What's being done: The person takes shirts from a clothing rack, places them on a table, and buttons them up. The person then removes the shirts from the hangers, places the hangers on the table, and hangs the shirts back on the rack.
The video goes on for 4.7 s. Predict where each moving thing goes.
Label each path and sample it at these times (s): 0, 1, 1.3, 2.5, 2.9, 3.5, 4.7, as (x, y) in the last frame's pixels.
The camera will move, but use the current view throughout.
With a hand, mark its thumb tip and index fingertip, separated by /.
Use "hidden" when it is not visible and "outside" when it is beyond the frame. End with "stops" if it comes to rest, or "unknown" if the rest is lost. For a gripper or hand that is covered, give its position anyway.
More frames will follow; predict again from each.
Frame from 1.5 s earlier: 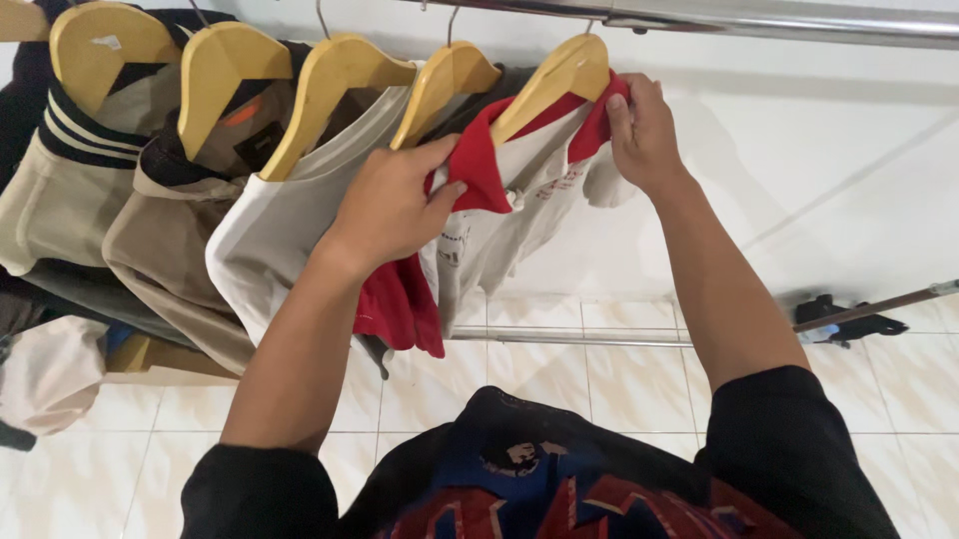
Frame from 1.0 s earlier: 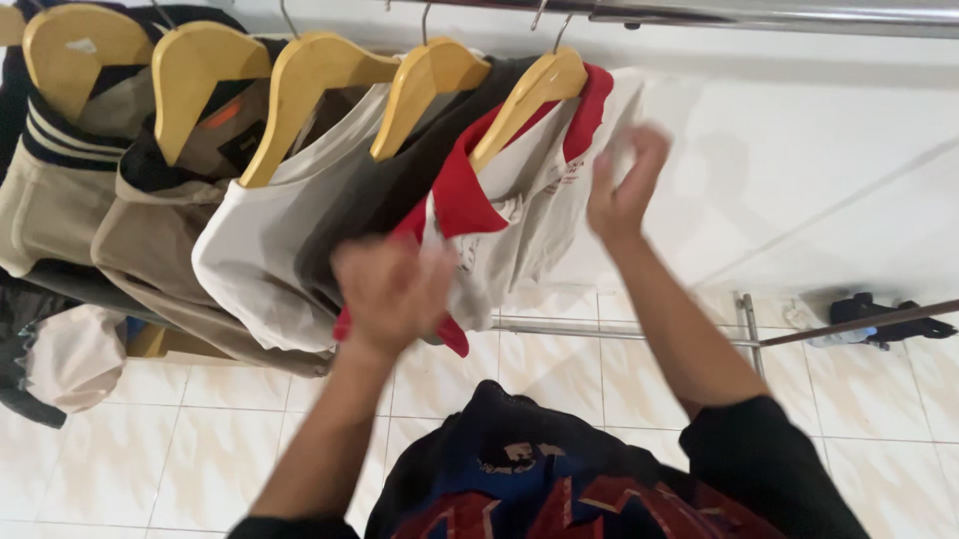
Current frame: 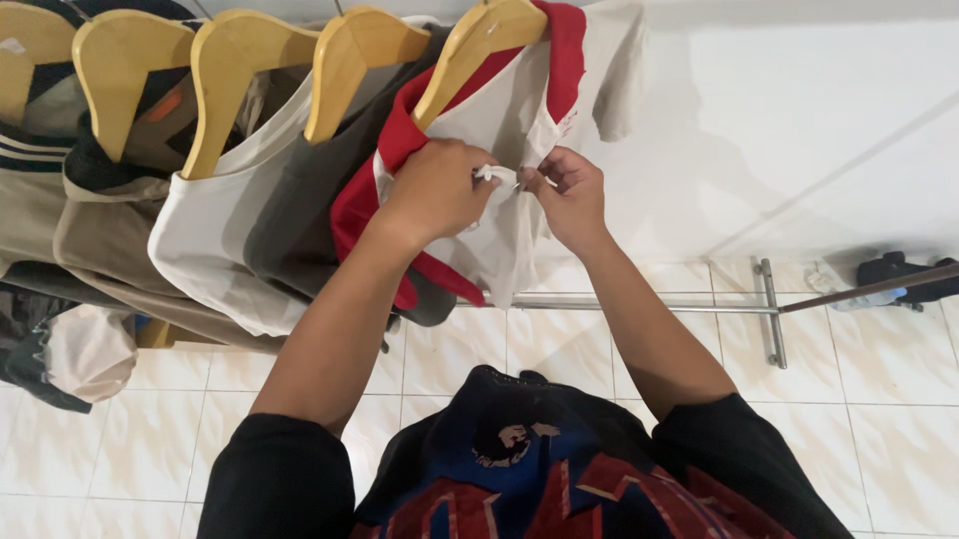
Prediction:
red and white polo shirt: (494, 172) (484, 183) (484, 181) (474, 195) stops
left hand: (493, 182)/(491, 174) (496, 149)/(485, 155) (491, 160)/(485, 164) (492, 166)/(490, 172) (495, 162)/(500, 156) (509, 174)/(496, 164) (495, 188)/(486, 188)
right hand: (526, 173)/(526, 161) (513, 156)/(511, 154) (508, 155)/(505, 151) (515, 167)/(514, 164) (516, 164)/(515, 162) (508, 165)/(516, 166) (513, 176)/(509, 189)

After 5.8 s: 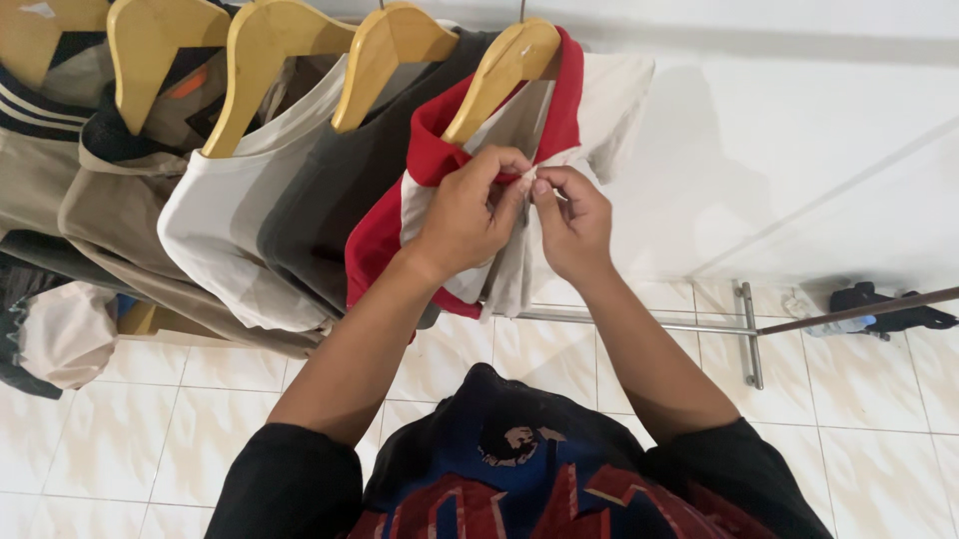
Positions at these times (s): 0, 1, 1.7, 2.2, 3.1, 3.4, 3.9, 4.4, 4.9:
red and white polo shirt: (494, 192) (484, 186) (490, 184) (487, 198) (491, 188) (468, 194) (471, 195) (521, 215) (541, 192)
left hand: (527, 182)/(522, 165) (523, 211)/(515, 200) (521, 209)/(518, 204) (520, 229)/(521, 222) (410, 231)/(378, 191) (361, 256)/(355, 249) (292, 305)/(279, 307) (371, 329)/(433, 303) (476, 337)/(508, 303)
right hand: (534, 188)/(530, 178) (540, 204)/(533, 207) (541, 218)/(533, 209) (530, 225)/(533, 220) (621, 111)/(650, 44) (598, 75)/(593, 39) (684, 107)/(695, 88) (469, 294)/(505, 210) (496, 344)/(509, 303)

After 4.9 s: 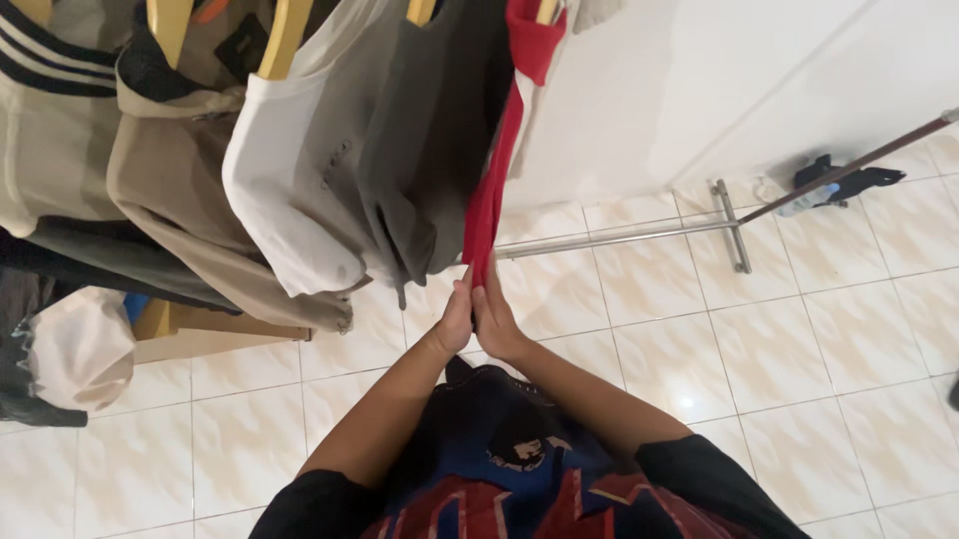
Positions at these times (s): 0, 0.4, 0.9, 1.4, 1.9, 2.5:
red and white polo shirt: (506, 135) (490, 113) (556, 92) (556, 92) hidden hidden
left hand: (459, 281)/(486, 250) (461, 256)/(463, 249) (454, 352)/(419, 321) (338, 463)/(293, 438) (225, 489)/(187, 467) (82, 364)/(66, 346)
right hand: (479, 288)/(487, 249) (482, 312)/(488, 260) (482, 372)/(477, 320) (381, 436)/(365, 388) (297, 426)/(283, 394) (282, 110)/(307, 69)

